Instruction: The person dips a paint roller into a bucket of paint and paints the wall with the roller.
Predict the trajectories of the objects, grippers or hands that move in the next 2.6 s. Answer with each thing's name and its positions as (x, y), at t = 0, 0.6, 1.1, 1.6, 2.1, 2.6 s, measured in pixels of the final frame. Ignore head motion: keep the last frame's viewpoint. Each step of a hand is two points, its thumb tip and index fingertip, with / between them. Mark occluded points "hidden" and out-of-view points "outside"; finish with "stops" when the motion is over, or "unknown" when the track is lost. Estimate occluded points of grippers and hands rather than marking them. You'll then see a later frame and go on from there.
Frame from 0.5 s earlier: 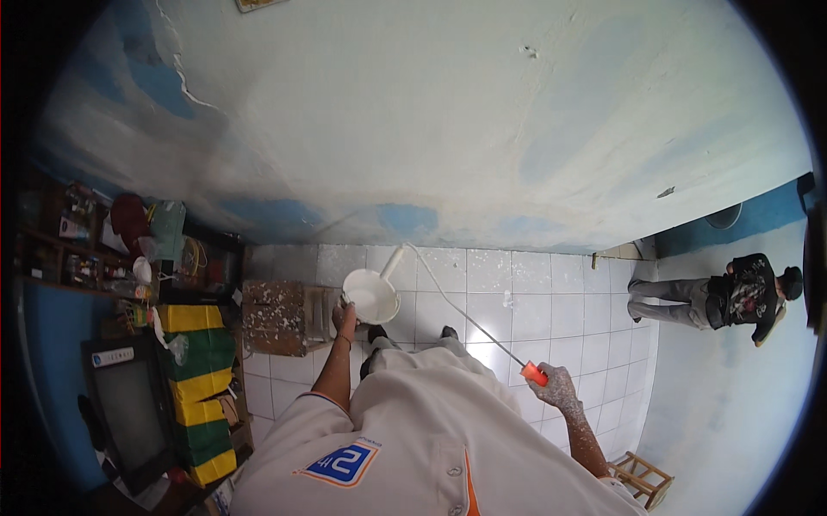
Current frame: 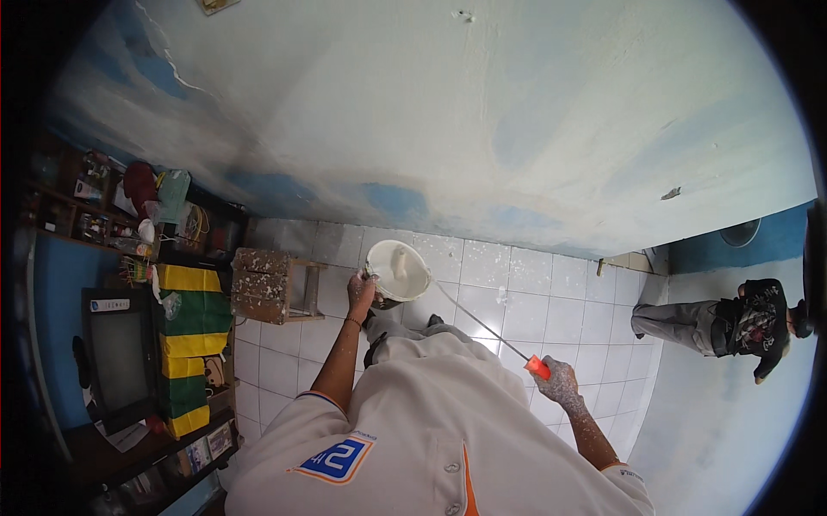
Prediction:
small white paint bucket: (395, 272) (416, 269) (416, 268) (406, 279) (411, 283) (416, 283)
paint roller with orange handle: (470, 315) (483, 326) (489, 326) (485, 329) (486, 314) (484, 325)
left hand: (376, 277)/(375, 272) (410, 261)/(405, 268) (406, 266)/(401, 269) (397, 281)/(395, 280) (387, 286)/(386, 283) (390, 285)/(392, 285)
right hand: (535, 372)/(544, 365) (535, 374)/(541, 375) (544, 381)/(552, 380) (539, 383)/(551, 381) (542, 381)/(547, 374) (532, 380)/(533, 381)

